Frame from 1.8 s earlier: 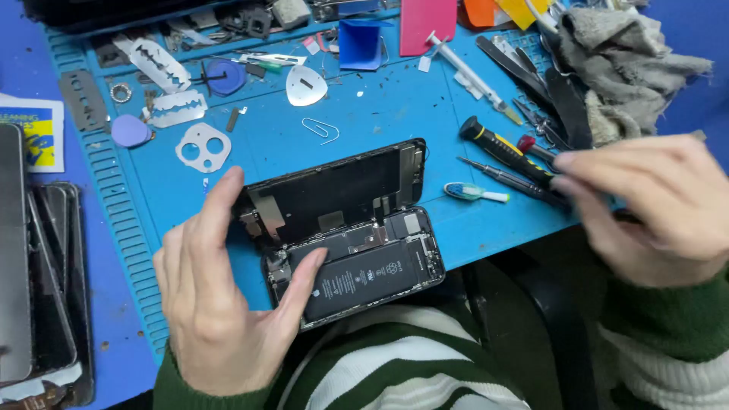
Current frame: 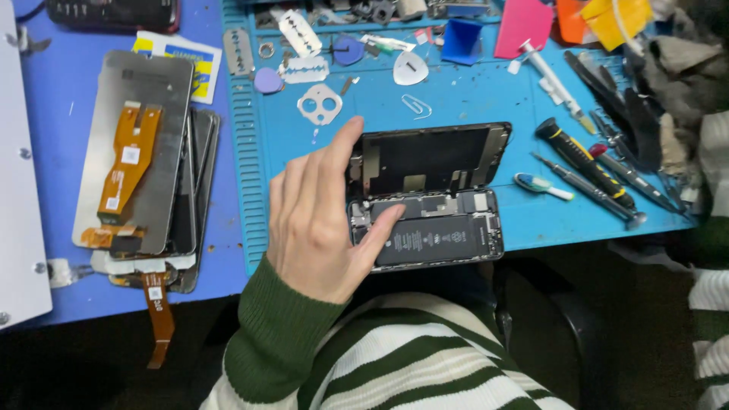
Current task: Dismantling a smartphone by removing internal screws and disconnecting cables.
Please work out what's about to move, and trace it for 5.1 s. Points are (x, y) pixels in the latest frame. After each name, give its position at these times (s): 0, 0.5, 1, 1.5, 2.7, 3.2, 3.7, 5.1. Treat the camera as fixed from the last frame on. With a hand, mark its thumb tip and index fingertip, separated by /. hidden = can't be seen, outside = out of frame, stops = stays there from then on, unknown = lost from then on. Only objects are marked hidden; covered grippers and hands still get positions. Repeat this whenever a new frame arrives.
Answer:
opened black smartphone: (428, 199) (425, 188) (421, 179) (418, 171) (417, 170) (418, 169) (425, 171) (422, 155)
brown-handled screwdriver with gold collar: hidden hidden (645, 174) (550, 190) (542, 189) (580, 184) (591, 92) (560, 87)
left hand: (401, 200)/(354, 130) (402, 188)/(356, 116) (397, 181)/(355, 118) (398, 177)/(352, 113) (396, 179)/(352, 111) (396, 176)/(354, 113) (399, 178)/(356, 117) (398, 162)/(362, 117)

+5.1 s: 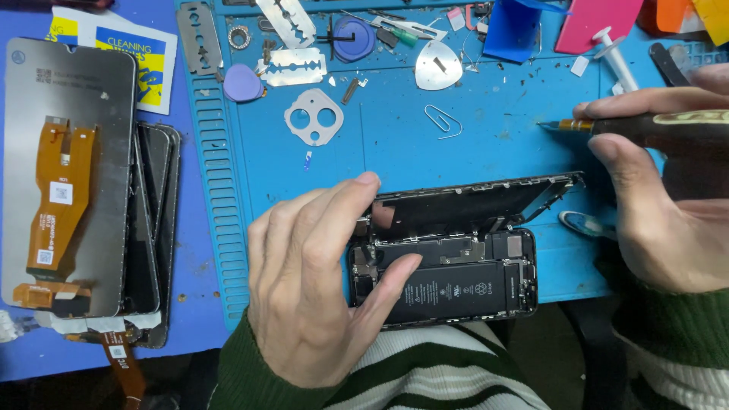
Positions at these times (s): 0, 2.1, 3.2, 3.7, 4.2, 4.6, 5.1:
brown-handled screwdriver with gold collar: (666, 130) (666, 260) (616, 274) (652, 184) (682, 107) (671, 100) (654, 103)
right hand: (598, 117)/(681, 62) (640, 288)/(671, 258) (550, 252)/(603, 254) unknown

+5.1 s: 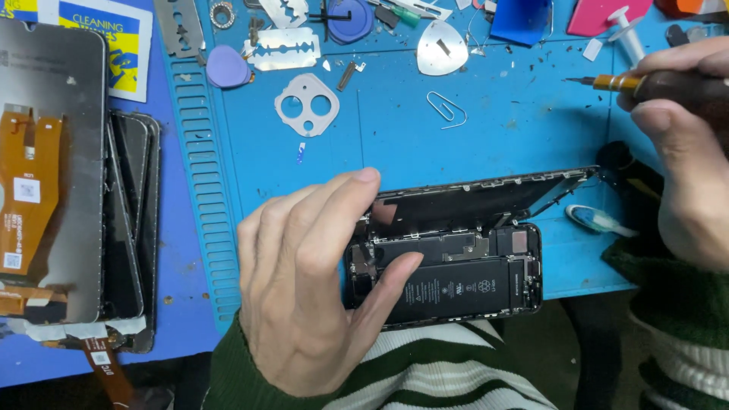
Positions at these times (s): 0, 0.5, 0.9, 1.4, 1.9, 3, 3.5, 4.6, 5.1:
brown-handled screwdriver with gold collar: (672, 90) (664, 97) (646, 77) (645, 79) (643, 91) (645, 91) (652, 59) (679, 57) (671, 162)
left hand: (414, 245)/(364, 187) (416, 242)/(366, 184) (411, 240)/(361, 177) (414, 236)/(363, 178) (417, 238)/(361, 177) (416, 233)/(363, 178) (415, 229)/(363, 176) (419, 235)/(361, 177) (412, 229)/(360, 173)
right hand: (641, 100)/(645, 67) (625, 105)/(630, 71) (640, 90)/(633, 66) (627, 99)/(626, 64) (614, 100)/(626, 68) (598, 89)/(616, 68) (647, 64)/(603, 61) (704, 60)/(623, 47) unknown

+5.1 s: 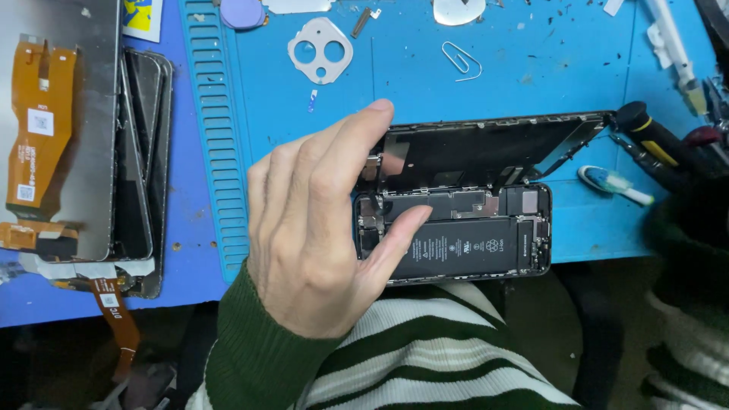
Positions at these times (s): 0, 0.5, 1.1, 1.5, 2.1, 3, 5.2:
opened black smartphone: (464, 199) (463, 196) (458, 194) (460, 193) (460, 194) (458, 194) (475, 211)
brown-handled screwdriver with gold collar: (689, 133) (681, 199) (616, 220) (620, 221) (622, 218) (639, 219) outside
left hand: (424, 188)/(376, 118) (426, 187)/(374, 111) (428, 181)/(375, 113) (428, 183)/(380, 113) (429, 185)/(379, 115) (427, 186)/(377, 115) (433, 206)/(374, 131)

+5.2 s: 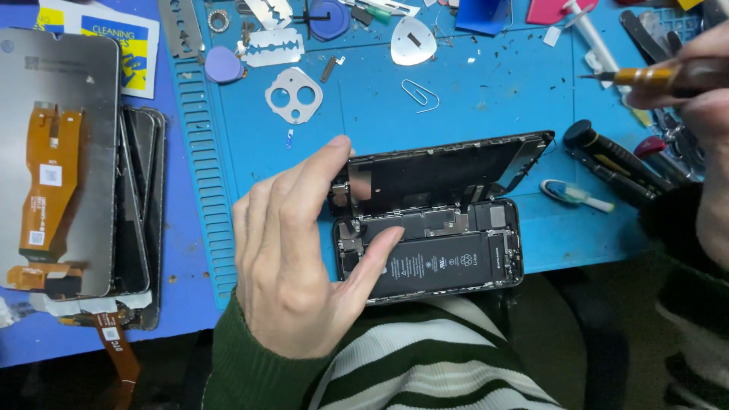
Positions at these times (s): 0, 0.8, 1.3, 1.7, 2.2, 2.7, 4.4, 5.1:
opened black smartphone: (433, 218) (430, 217) (424, 215) (424, 214) (425, 213) (427, 214) (428, 202) (425, 200)
brown-handled screwdriver with gold collar: (681, 77) (652, 51) (640, 56) (632, 61) (624, 73) (631, 46) (637, 182) (576, 220)
left hand: (400, 217)/(336, 154) (398, 212)/(336, 148) (397, 211)/(335, 152) (395, 209)/(334, 149) (394, 208)/(336, 147) (397, 210)/(338, 147) (398, 198)/(341, 137) (400, 194)/(345, 138)
right hand: (679, 119)/(656, 62) (582, 66)/(586, 45) (558, 63)/(576, 43) (556, 71)/(555, 51) (545, 66)/(575, 51) (564, 53)/(567, 38) (646, 196)/(617, 169) (534, 214)/(582, 193)

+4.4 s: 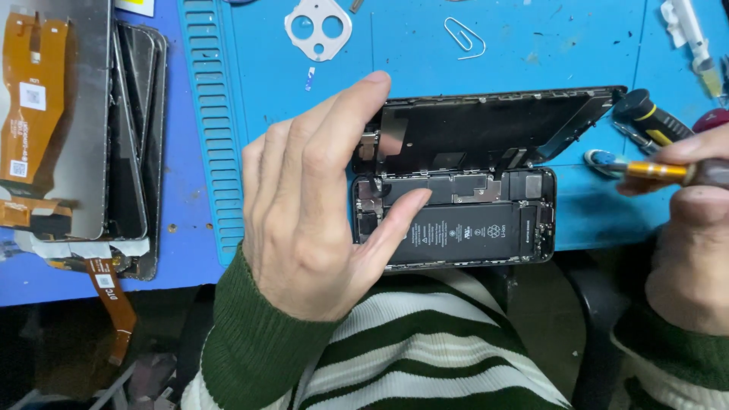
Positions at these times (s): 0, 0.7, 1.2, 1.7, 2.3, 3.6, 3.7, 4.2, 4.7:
brown-handled screwdriver with gold collar: (690, 173) (620, 211) (669, 193) outside (705, 28) (704, 16) (705, 15) (705, 20) outside
right hand: (702, 190)/(667, 157) (571, 202)/(632, 182) (688, 210)/(673, 163) outside (654, 31)/outside (649, 5)/outside (646, 11)/outside (633, 32)/outside (622, 2)/outside

